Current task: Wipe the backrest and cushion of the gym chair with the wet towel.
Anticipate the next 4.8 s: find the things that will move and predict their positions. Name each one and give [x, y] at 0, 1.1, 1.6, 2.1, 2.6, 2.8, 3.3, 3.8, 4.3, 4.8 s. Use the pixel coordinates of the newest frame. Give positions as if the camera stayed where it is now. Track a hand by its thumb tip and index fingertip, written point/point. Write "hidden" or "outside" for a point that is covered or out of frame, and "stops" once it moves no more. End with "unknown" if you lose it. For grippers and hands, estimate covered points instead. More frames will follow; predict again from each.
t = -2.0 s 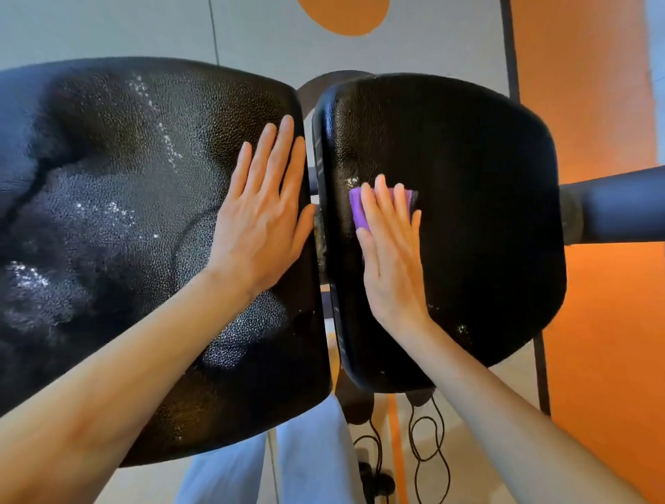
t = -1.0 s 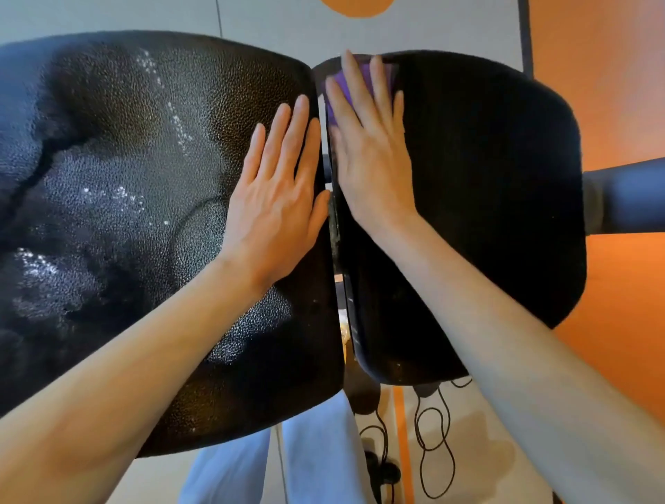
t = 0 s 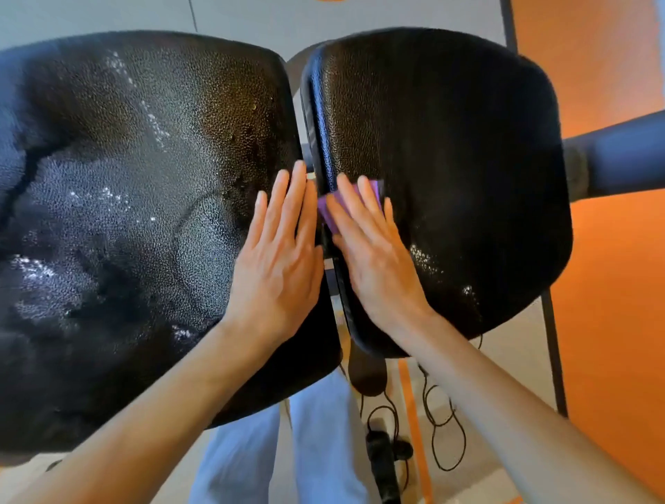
purple towel: [351, 205] [374, 252] [380, 204] [415, 254] [429, 292] [421, 217] [442, 285] [453, 313] [475, 235] [488, 254]
left hand: [313, 242]/[307, 177] [325, 274]/[310, 213] stops
right hand: [344, 236]/[336, 190] [367, 278]/[364, 236] [370, 233]/[369, 189] [404, 283]/[405, 241] [419, 317]/[417, 277] [404, 237]/[411, 196] [428, 308]/[433, 269] [438, 332]/[442, 292] [469, 245]/[473, 215] [466, 254]/[488, 227]

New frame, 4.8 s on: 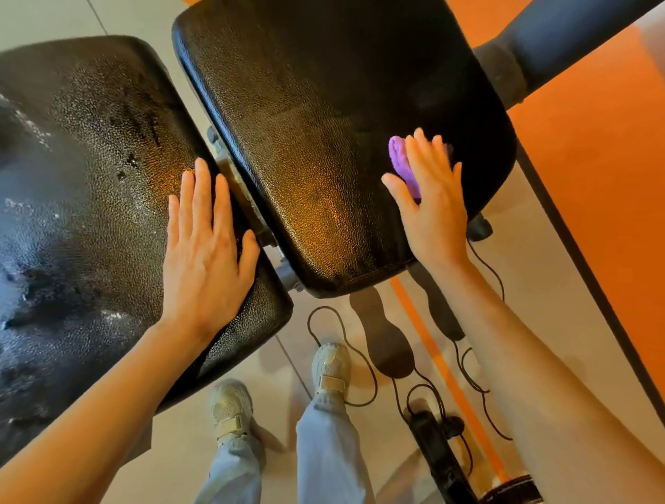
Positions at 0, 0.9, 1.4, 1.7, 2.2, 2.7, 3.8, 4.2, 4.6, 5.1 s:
purple towel: [417, 164] [466, 278] [477, 243] [490, 221] [464, 223] [493, 181] [406, 263] [379, 277] [381, 270] [382, 262]
left hand: [245, 227]/[212, 173] [401, 287]/[433, 243] [406, 274]/[441, 233] [414, 270]/[444, 233] [415, 266]/[449, 229] [416, 265]/[448, 229] [359, 293]/[395, 256] [338, 290]/[377, 255] unknown
right hand: [392, 171]/[409, 140] [471, 275]/[485, 253] [469, 253]/[494, 235] [477, 233]/[499, 216] [450, 237]/[469, 215] [486, 201]/[490, 180] [391, 273]/[415, 252] [368, 282]/[394, 265] unknown

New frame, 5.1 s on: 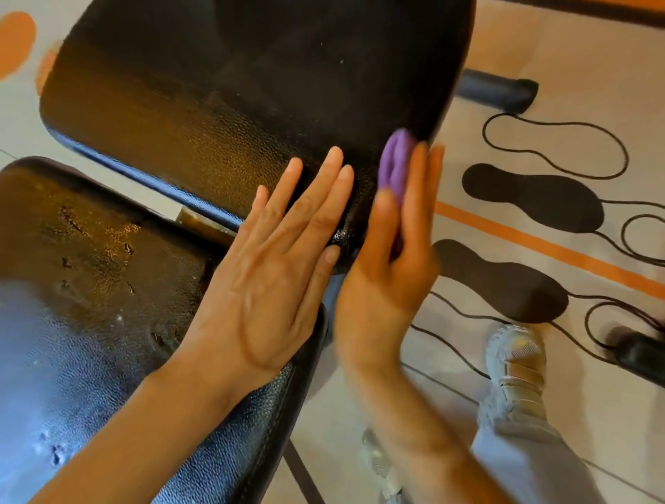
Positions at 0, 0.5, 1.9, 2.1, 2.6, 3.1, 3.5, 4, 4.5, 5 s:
purple towel: [395, 175] [386, 173] [195, 282] [204, 292] [213, 356] [108, 296] [98, 328] [73, 263] [72, 249] [76, 263]
left hand: [332, 242]/[342, 167] [227, 282]/[223, 203] [142, 351]/[83, 298] [147, 346]/[91, 296] [59, 458]/[9, 409] [81, 464]/[35, 416] [88, 459]/[42, 415] [27, 434]/outside [24, 403]/outside [23, 405]/outside
right hand: [385, 198]/[409, 163] [386, 203]/[398, 130] [192, 315]/[181, 269] [210, 331]/[188, 280] [232, 401]/[186, 352] [105, 340]/[81, 291] [107, 367]/[81, 335] [85, 295]/[53, 256] [92, 285]/[58, 243] [86, 300]/[59, 256]

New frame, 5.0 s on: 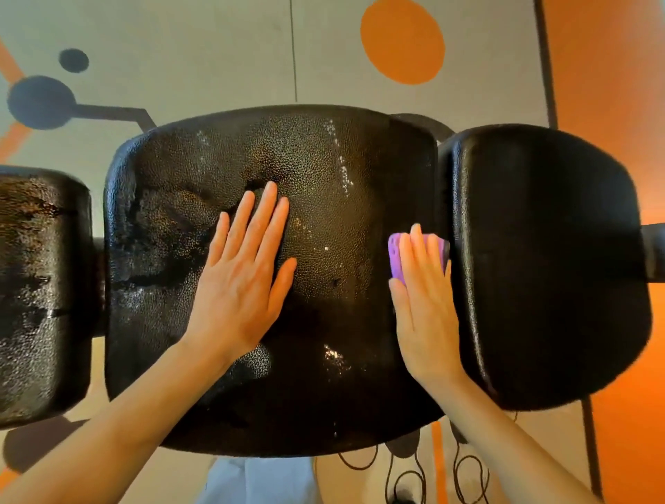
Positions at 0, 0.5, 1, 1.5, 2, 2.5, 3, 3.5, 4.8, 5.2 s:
purple towel: [417, 257] [419, 229] [405, 127] [313, 102] [308, 100] [366, 219] [359, 151] [341, 122] [333, 264] [357, 315]
left hand: [291, 256]/[279, 198] [292, 259]/[280, 201] [293, 258]/[281, 201] [244, 252]/[222, 193] [244, 253]/[222, 194] [243, 252]/[221, 194] [242, 250]/[219, 192] [242, 250]/[219, 191] [253, 314]/[241, 254] [252, 313]/[239, 253]
right hand: [395, 274]/[405, 230] [410, 242]/[425, 202] [387, 138]/[405, 103] [299, 107]/[291, 93] [300, 102]/[297, 76] [354, 239]/[356, 194] [339, 172]/[346, 128] [321, 149]/[331, 102] [317, 297]/[320, 248] [338, 341]/[343, 291]

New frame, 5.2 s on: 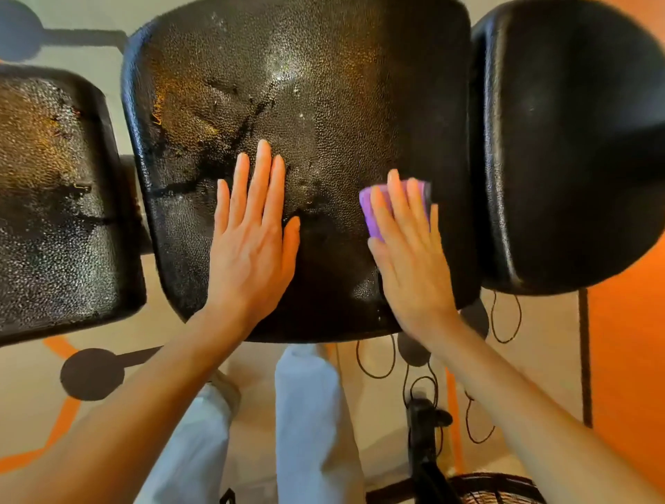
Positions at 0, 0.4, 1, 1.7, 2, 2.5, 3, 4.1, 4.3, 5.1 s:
purple towel: [395, 208] [415, 217] [375, 257] [347, 295] [384, 196] [337, 244] [296, 302] [244, 218] [234, 242] [184, 237]
left hand: [291, 214]/[273, 153] [292, 214]/[272, 152] [292, 214]/[271, 153] [292, 215]/[270, 153] [285, 217]/[268, 154] [225, 219]/[203, 155] [223, 220]/[203, 157] [155, 219]/[152, 156] [154, 219]/[150, 157] [85, 197]/[71, 129]
right hand: [377, 236]/[380, 186] [396, 237]/[406, 193] [357, 276]/[362, 232] [324, 316]/[335, 271] [361, 213]/[381, 171] [317, 267]/[327, 221] [280, 332]/[280, 284] [224, 245]/[231, 195] [214, 268]/[218, 220] [173, 264]/[157, 216]

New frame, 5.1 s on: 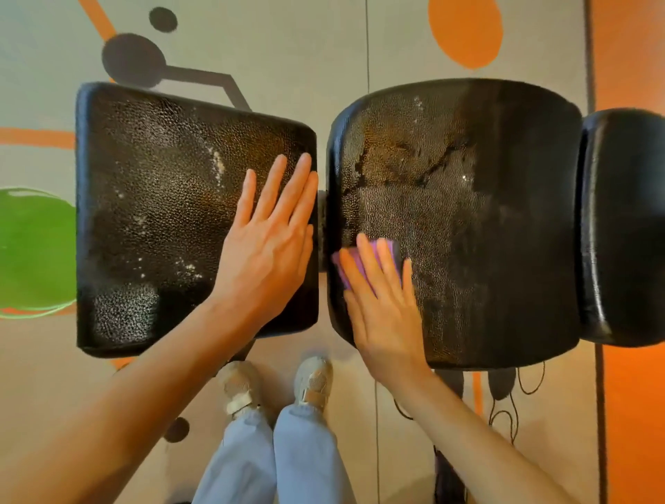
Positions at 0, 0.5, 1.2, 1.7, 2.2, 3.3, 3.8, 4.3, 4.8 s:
purple towel: [367, 264] [368, 121] [391, 208] [433, 119] [476, 91] [486, 75] [402, 81] [438, 76] [475, 83]
left hand: [307, 223]/[310, 169] [305, 223]/[308, 170] [316, 185]/[311, 128] [317, 185]/[311, 129] [379, 172]/[377, 119] [418, 146]/[397, 86] [395, 156]/[364, 102] [396, 156]/[362, 102] [448, 131]/[436, 63]
right hand: [351, 286]/[346, 244] [349, 138]/[353, 97] [378, 235]/[376, 191] [413, 140]/[422, 99] [454, 113]/[473, 73] [477, 92]/[488, 56] [405, 94]/[391, 76] [438, 75]/[422, 69] [485, 79]/[472, 71]

